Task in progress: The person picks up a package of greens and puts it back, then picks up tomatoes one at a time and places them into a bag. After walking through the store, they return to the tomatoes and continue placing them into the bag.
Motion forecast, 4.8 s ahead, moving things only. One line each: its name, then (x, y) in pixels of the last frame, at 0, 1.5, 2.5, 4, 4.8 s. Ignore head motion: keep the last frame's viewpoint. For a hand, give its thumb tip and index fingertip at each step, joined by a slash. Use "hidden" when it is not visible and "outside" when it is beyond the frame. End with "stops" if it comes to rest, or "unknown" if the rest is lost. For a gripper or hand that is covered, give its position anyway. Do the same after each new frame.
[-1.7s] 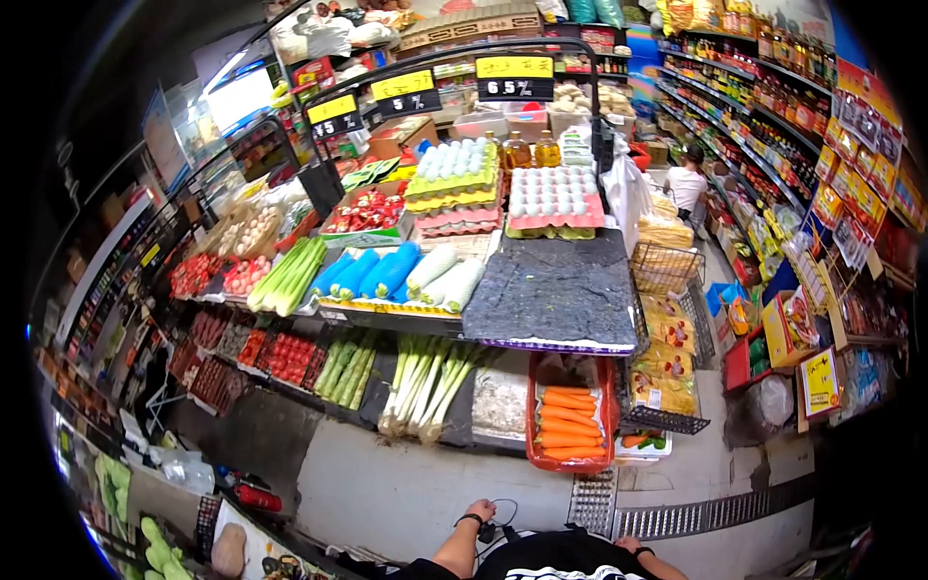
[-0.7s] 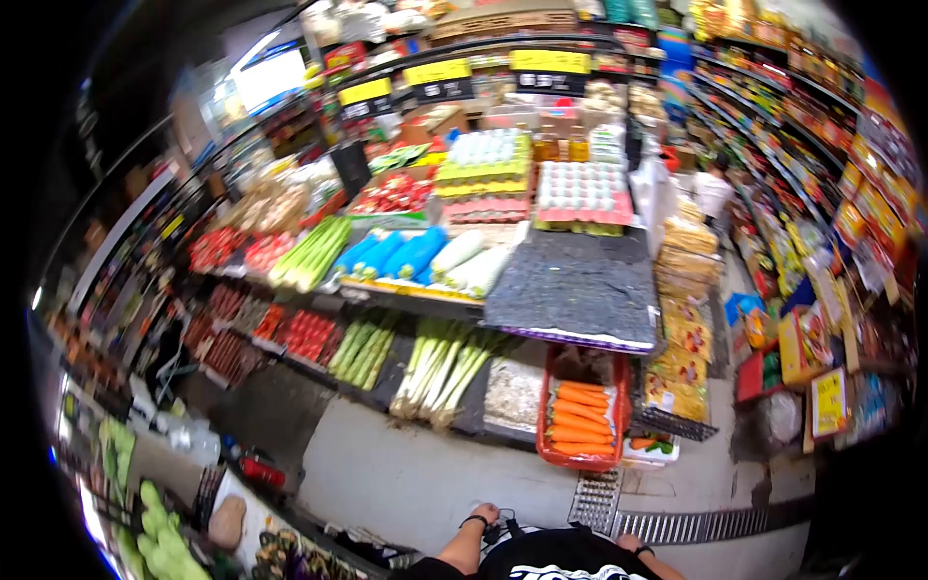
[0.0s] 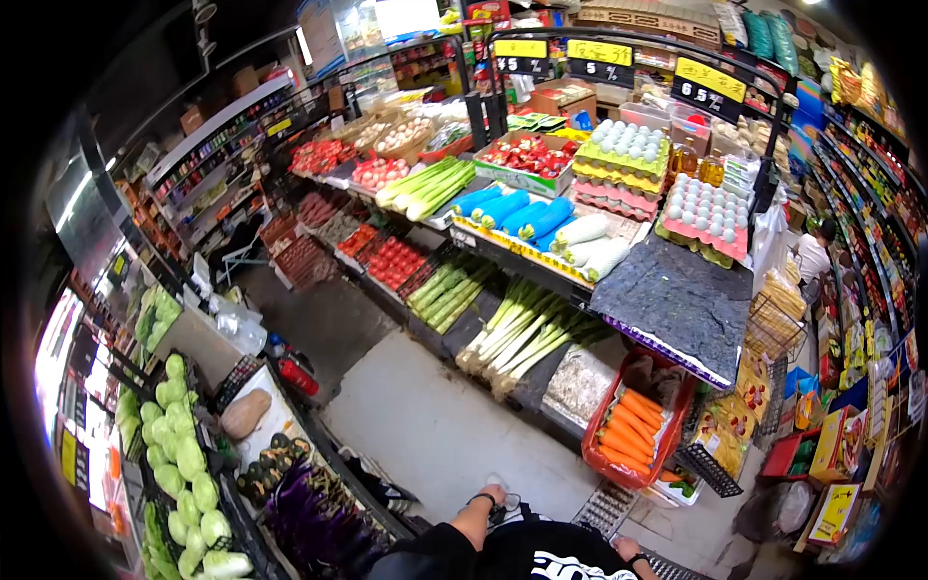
left hand: (505, 491)/(501, 495) (424, 480)/(425, 482) (425, 500)/(430, 505) (348, 479)/(354, 479) (354, 486)/(361, 487)
right hand: (610, 539)/(608, 546) (560, 471)/(565, 474) (502, 388)/(507, 391) (366, 370)/(370, 372) (367, 374)/(371, 375)

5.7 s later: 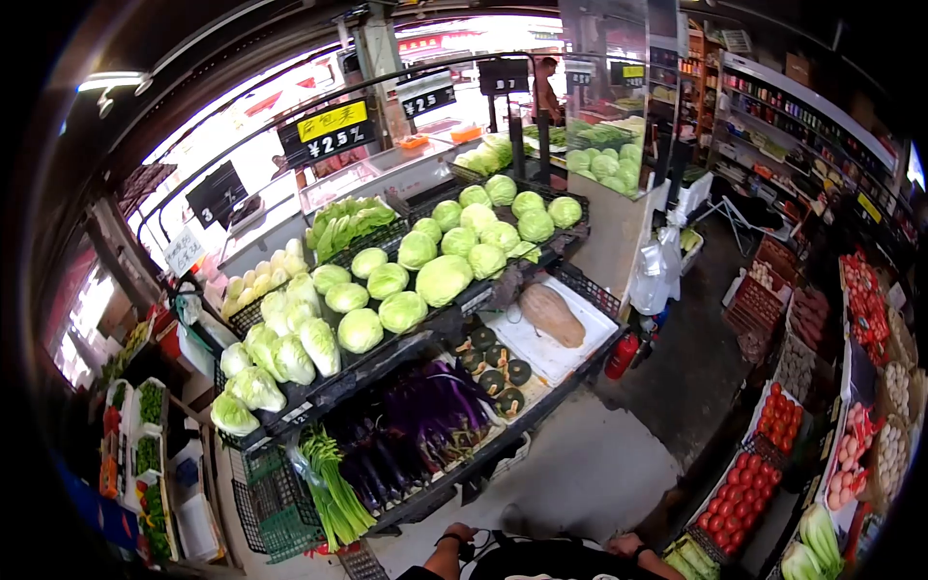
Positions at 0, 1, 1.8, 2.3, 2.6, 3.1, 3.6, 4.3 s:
left hand: (476, 532)/(471, 539) (483, 501)/(480, 498) (549, 438)/(546, 441) (633, 387)/(629, 391) (638, 383)/(636, 386) (631, 370)/(628, 370) (680, 336)/(676, 336) (698, 326)/(697, 327)
right hand: (608, 541)/(608, 548) (616, 519)/(615, 520) (626, 536)/(618, 543) (707, 475)/(701, 483) (702, 479)/(699, 484) (714, 456)/(712, 457) (723, 426)/(721, 431) (777, 394)/(780, 394)

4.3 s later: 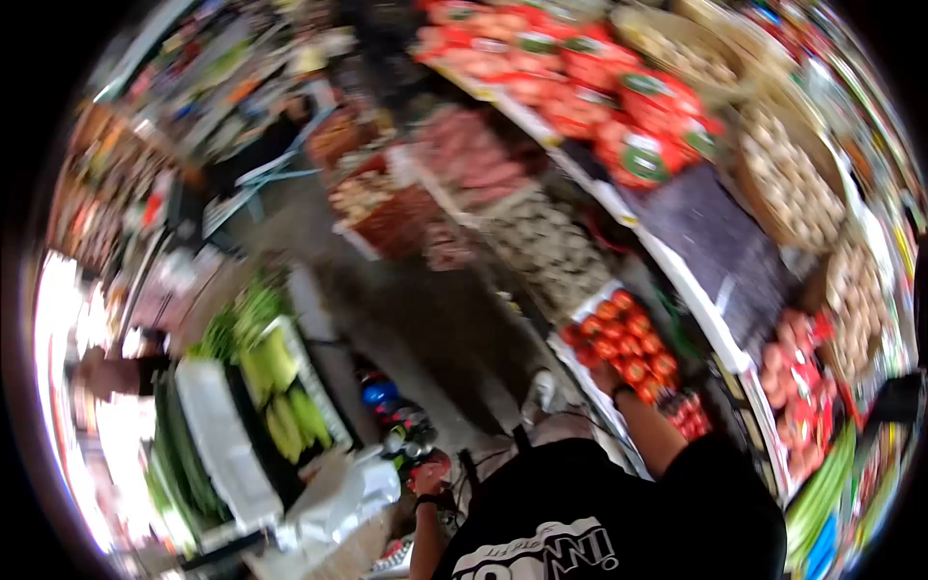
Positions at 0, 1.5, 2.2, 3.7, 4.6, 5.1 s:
left hand: (440, 468)/(439, 464) (435, 433)/(437, 432) (425, 442)/(427, 441) (433, 445)/(433, 445) (447, 439)/(449, 439) (448, 451)/(450, 450)
right hand: (593, 366)/(594, 356) (602, 350)/(615, 366) (597, 334)/(611, 353) (603, 366)/(616, 368) (585, 353)/(593, 340) (580, 357)/(590, 335)

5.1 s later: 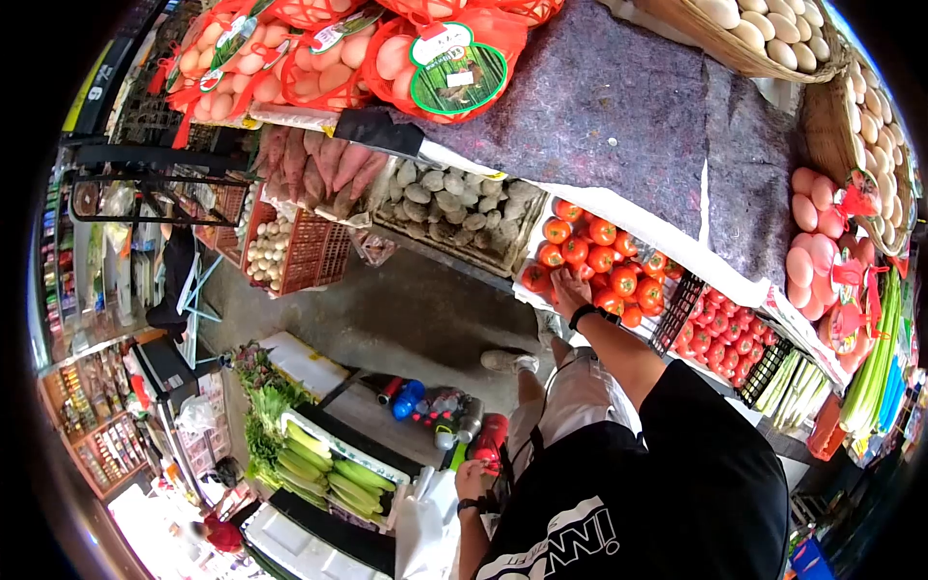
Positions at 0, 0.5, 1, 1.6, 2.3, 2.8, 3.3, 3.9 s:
red tomato: (579, 271) (578, 286) (578, 274) (582, 273) (580, 274) (618, 306) (588, 282) (583, 272)
left hand: (477, 466)/(479, 464) (479, 461)/(481, 459) (477, 463)/(480, 461) (477, 461)/(480, 459) (475, 460)/(480, 459) (471, 444)/(472, 441) (472, 444)/(474, 442) (477, 452)/(479, 449)
right hand: (558, 302)/(556, 273) (558, 317)/(556, 284) (555, 299)/(562, 270) (558, 292)/(566, 268) (567, 287)/(558, 271) (601, 300)/(628, 300) (574, 287)/(601, 281) (564, 273)/(604, 277)

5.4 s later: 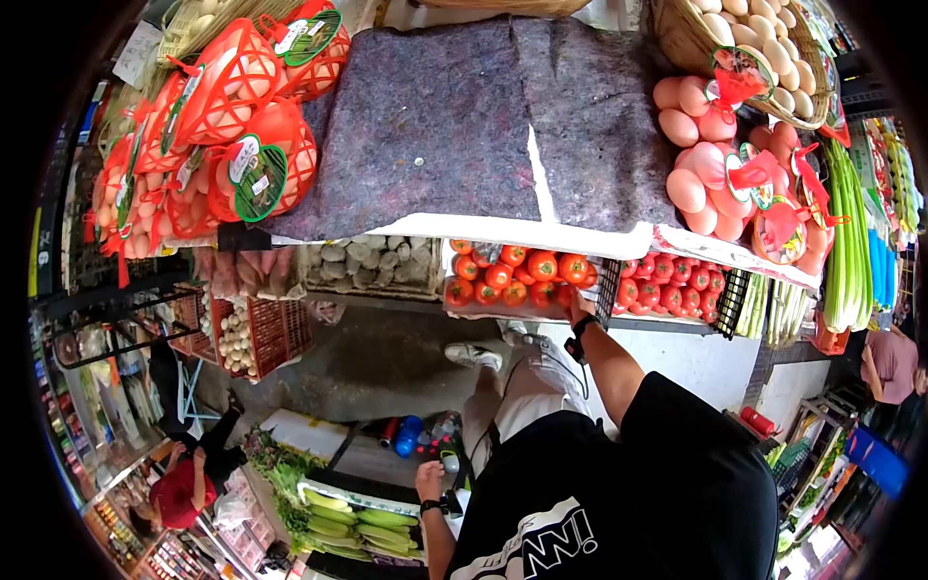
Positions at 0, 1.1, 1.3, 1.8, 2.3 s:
right hand: (572, 285)/(571, 300) (561, 297)/(578, 291) (576, 289)/(585, 289) (595, 257)/(578, 259) (583, 254)/(573, 257)

